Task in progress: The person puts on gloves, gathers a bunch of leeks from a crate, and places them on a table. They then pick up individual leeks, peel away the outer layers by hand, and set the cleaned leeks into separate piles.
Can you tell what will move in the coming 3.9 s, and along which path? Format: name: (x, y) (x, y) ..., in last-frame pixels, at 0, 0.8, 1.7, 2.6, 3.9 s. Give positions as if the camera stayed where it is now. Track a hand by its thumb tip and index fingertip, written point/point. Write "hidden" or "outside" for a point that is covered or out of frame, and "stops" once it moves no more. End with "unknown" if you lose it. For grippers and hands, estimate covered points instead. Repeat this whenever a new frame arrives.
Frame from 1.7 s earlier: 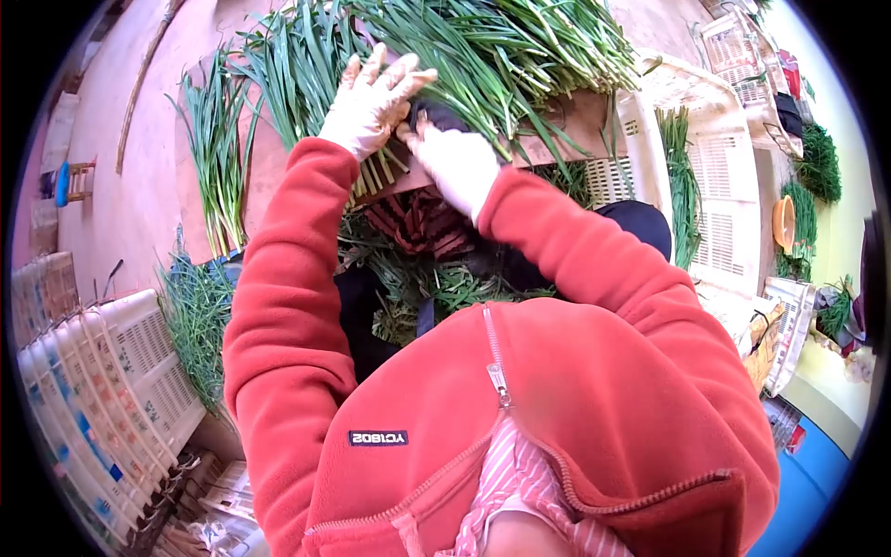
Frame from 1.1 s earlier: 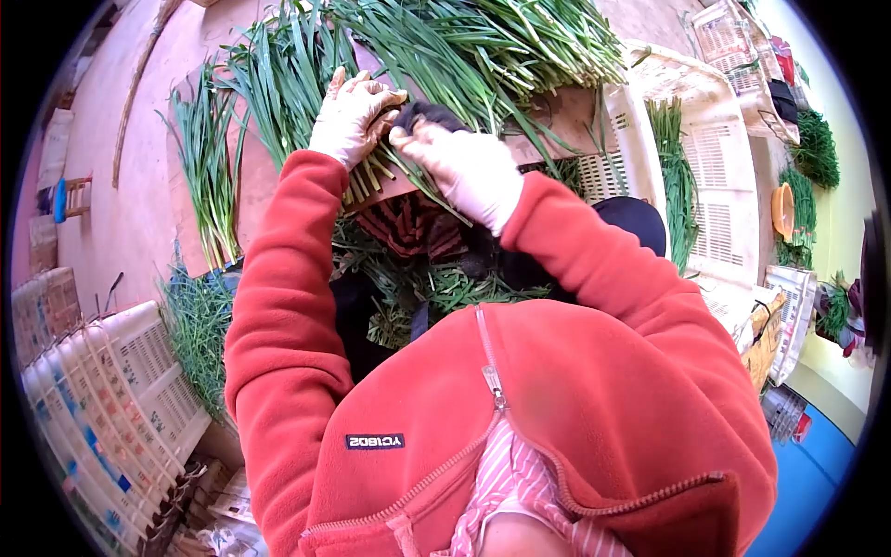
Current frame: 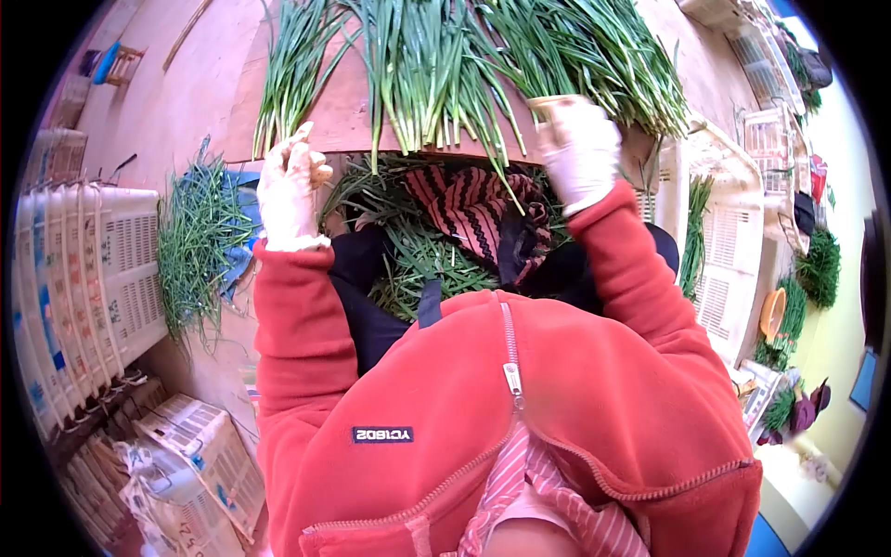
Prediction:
small bunch of green leeks: hidden (381, 89) (403, 111) (394, 141) hidden
left hand: (303, 142)/(309, 130) (374, 141)/(382, 154) (405, 172)/(433, 172) (418, 189)/(437, 189) (426, 168)/(441, 162)
right hand: (539, 124)/(534, 116) (422, 143)/(438, 140) (423, 137)/(417, 117) (375, 86)/(388, 96) (110, 170)/(121, 135)

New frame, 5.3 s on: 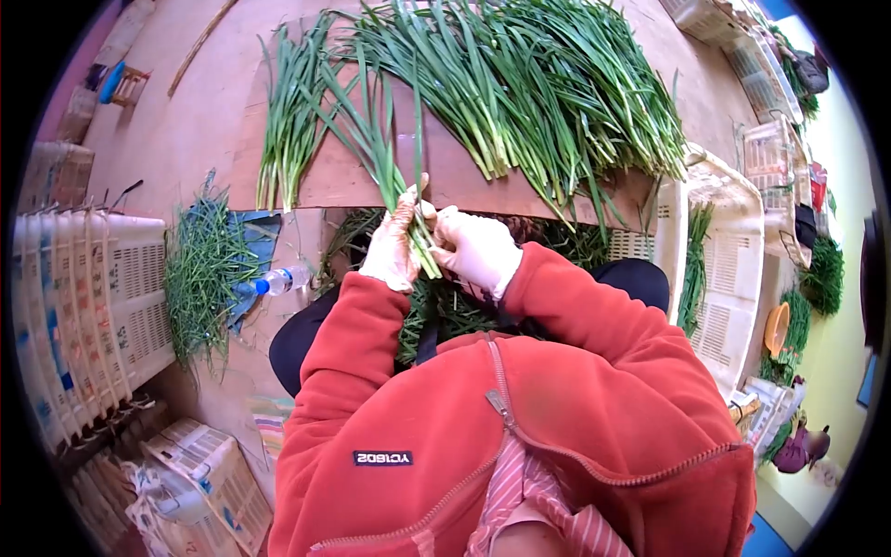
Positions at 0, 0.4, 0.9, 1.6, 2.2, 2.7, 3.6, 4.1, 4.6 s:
small bunch of green leeks: (388, 174) (382, 173) (316, 150) (338, 170) (410, 182) (345, 164) (431, 163) (420, 156) (443, 155)
left hand: (406, 195)/(423, 182) (398, 200)/(422, 185) (360, 196)/(386, 169) (368, 189)/(391, 166) (427, 203)/(445, 190) (388, 184)/(410, 164) (460, 183)/(467, 183) (452, 187)/(457, 179) (480, 193)/(486, 188)
right hand: (433, 253)/(443, 243) (460, 201)/(466, 199) (426, 99)/(427, 96) (495, 156)/(518, 157) (460, 264)/(463, 260) (490, 158)/(504, 165) (506, 187)/(515, 182) (503, 200)/(517, 187) (494, 202)/(501, 168)

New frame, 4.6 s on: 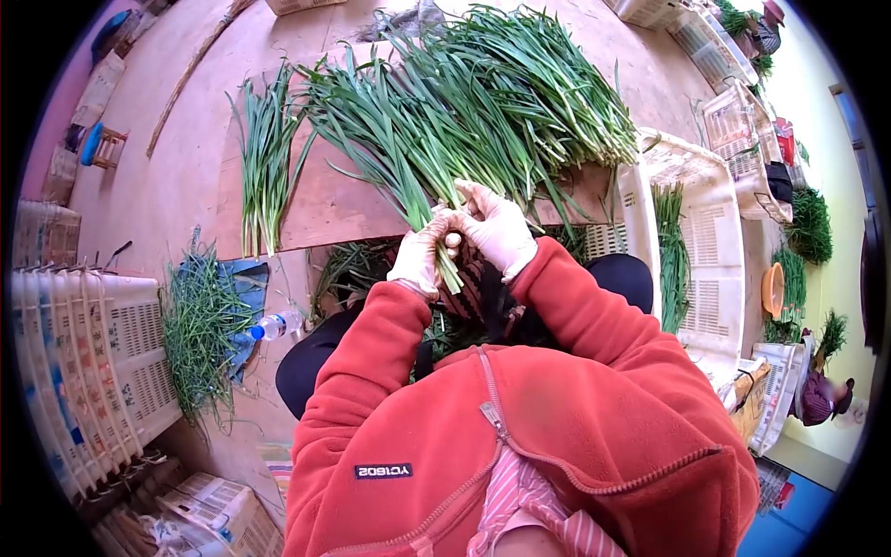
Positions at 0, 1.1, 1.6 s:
small bunch of green leeks: (404, 184) (399, 210) (398, 218)
left hand: (442, 212)/(449, 208) (430, 229)/(434, 225) (439, 242)/(438, 238)
right hand: (455, 218)/(458, 186) (443, 265)/(456, 268) (448, 270)/(441, 280)

